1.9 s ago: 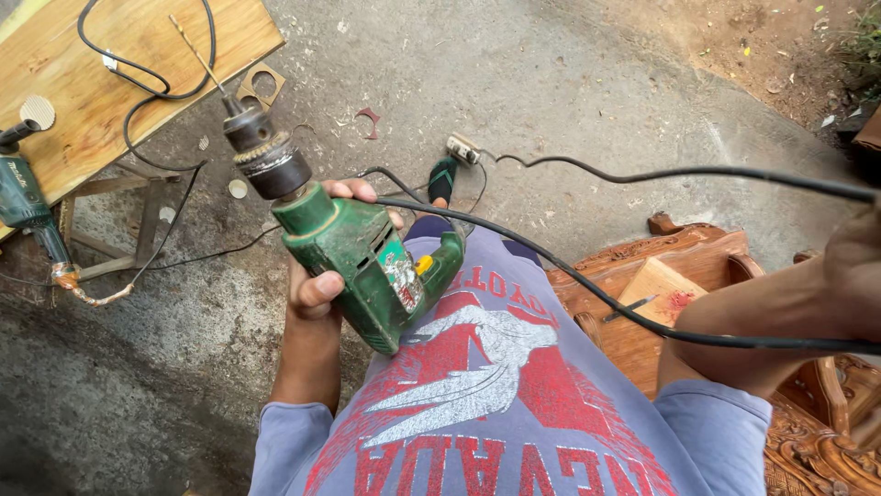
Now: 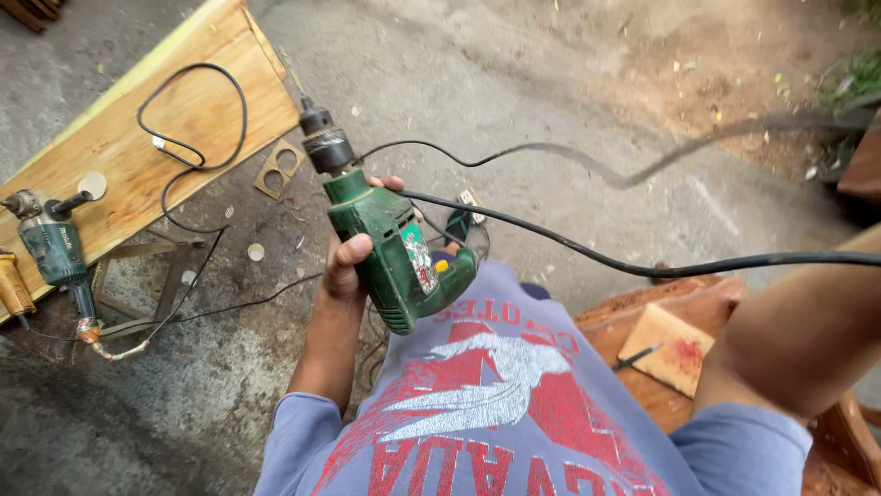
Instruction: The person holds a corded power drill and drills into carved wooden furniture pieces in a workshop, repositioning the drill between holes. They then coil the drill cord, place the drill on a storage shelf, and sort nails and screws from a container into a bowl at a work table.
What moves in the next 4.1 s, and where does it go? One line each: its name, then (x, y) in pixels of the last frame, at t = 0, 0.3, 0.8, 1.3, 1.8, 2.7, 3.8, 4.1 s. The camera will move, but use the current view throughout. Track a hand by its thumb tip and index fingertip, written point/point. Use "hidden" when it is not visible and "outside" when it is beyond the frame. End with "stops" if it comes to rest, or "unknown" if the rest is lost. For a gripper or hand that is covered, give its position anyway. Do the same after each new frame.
green corded power drill: (379, 241) (390, 233) (388, 165) (437, 197) (492, 263) outside outside outside
left hand: (363, 243)/(375, 181) (366, 223)/(401, 160) (358, 142)/(410, 101) (441, 175)/(497, 179) (511, 251)/(548, 252) outside outside outside
right hand: outside/(861, 35) (828, 75)/(823, 61) (656, 228)/(692, 186) (467, 239)/(472, 230) outside outside outside outside

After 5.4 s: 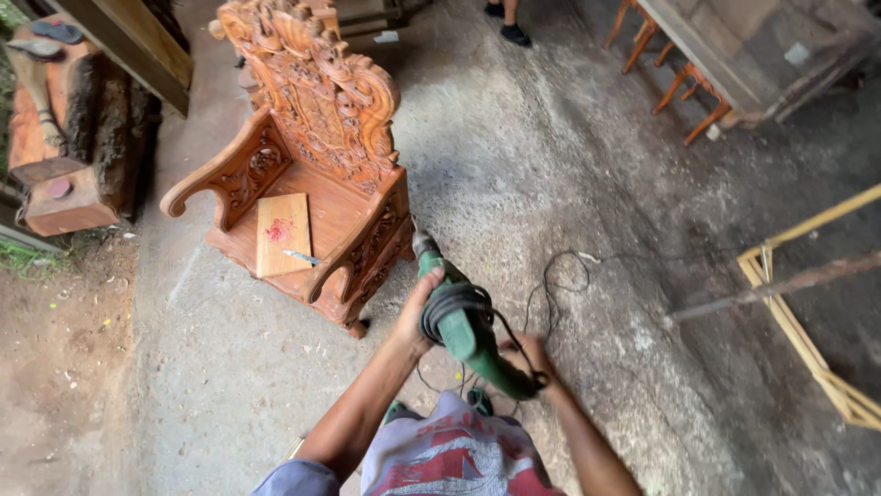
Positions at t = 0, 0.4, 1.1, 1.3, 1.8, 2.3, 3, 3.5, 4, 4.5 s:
green corded power drill: (454, 306) (444, 306) (505, 239) (541, 218) (635, 143) (707, 98) (818, 73) outside outside outside
left hand: (437, 269)/(449, 272) (461, 306)/(433, 283) (509, 216)/(506, 210) (552, 201)/(546, 189) (649, 131)/(626, 123) (717, 66)/(696, 80) (838, 70)/(831, 70) outside outside outside
right hand: (491, 348)/(490, 342) (463, 376)/(465, 363) (523, 295)/(531, 301) (574, 268)/(581, 275) (658, 169)/(651, 169) (641, 114)/(635, 113) (858, 108)/(865, 118) outside outside outside

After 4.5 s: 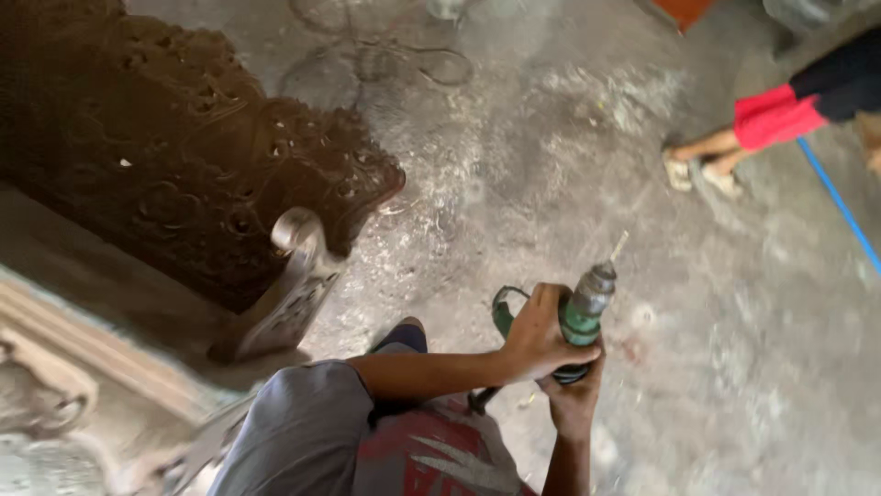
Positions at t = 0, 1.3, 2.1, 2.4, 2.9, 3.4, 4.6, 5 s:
green corded power drill: (571, 338) outside outside outside outside outside outside outside
left hand: (595, 353)/(569, 295) (366, 17)/(344, 22) outside outside/(185, 15) outside outside outside outside
right hand: (536, 371)/(590, 329) outside outside outside outside outside outside outside

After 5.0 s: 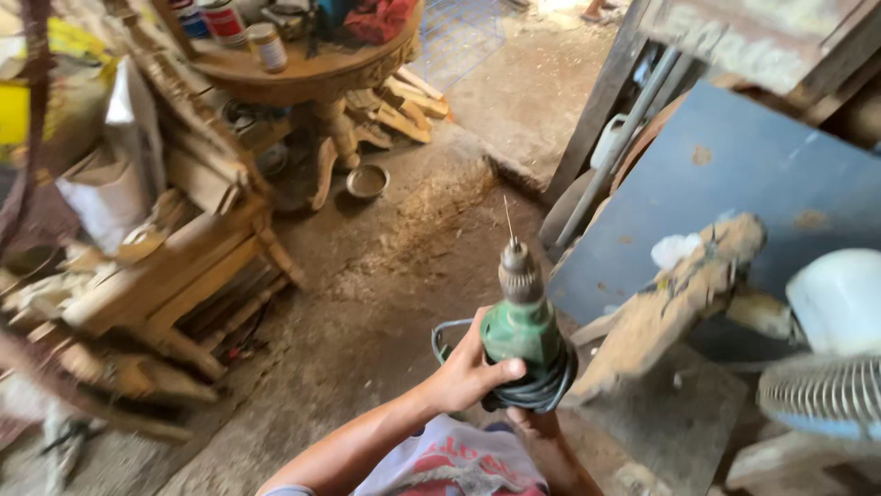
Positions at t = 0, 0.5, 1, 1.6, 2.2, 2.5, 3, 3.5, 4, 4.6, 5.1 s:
green corded power drill: (523, 351) (647, 218) (748, 245) (751, 224) (733, 198) (749, 186) (764, 177) (707, 118) (712, 21) outside outside
paint-stained wooden cabinet door: (743, 17) (743, 17) (743, 17) outside outside outside outside outside stops
left hand: (520, 369)/(514, 309) (626, 208)/(645, 191) outside outside outside outside outside outside (678, 64)/(683, 46) outside outside
right hand: (513, 405)/(518, 353) (628, 287)/(654, 260) (690, 266)/(733, 260) (722, 241)/(760, 235) (720, 219)/(758, 214) (722, 204)/(763, 197) (705, 194)/(768, 193) (661, 146)/(704, 141) (674, 48)/(730, 8) outside outside

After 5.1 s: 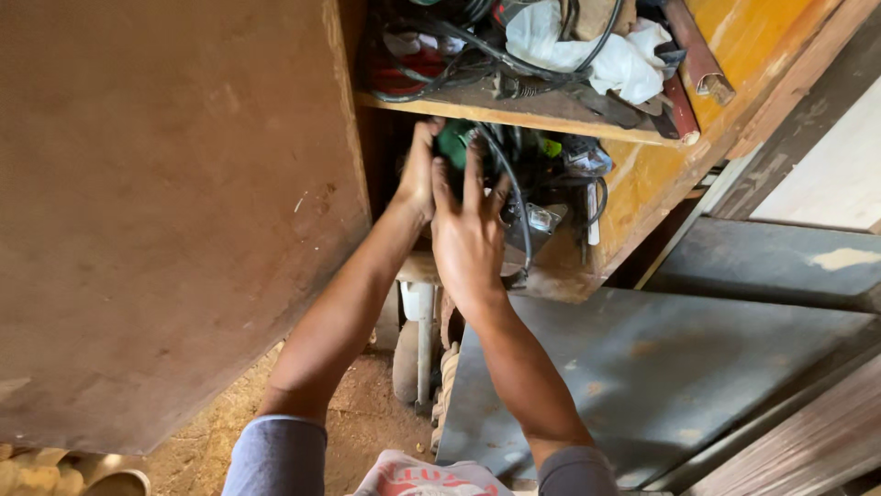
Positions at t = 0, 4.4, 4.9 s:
left hand: (433, 124)/(459, 126) (364, 410)/(350, 367) (223, 352)/(194, 332)

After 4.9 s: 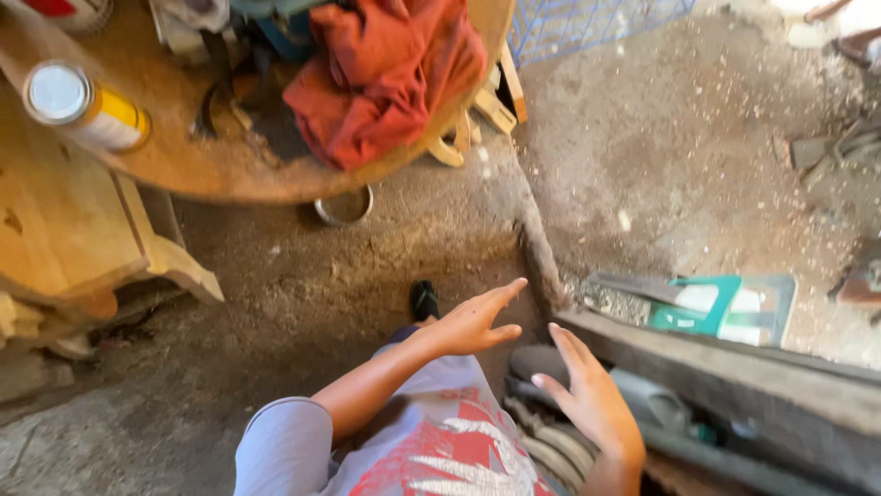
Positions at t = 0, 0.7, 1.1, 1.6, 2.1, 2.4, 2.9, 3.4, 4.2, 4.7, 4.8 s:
left hand: (516, 335)/(520, 279) (519, 97)/(513, 69) outside outside (512, 8)/outside (508, 8)/(473, 1) outside outside outside outside outside
right hand: (537, 381)/(555, 327) (559, 132)/(561, 95) outside outside outside outside outside outside outside outside outside

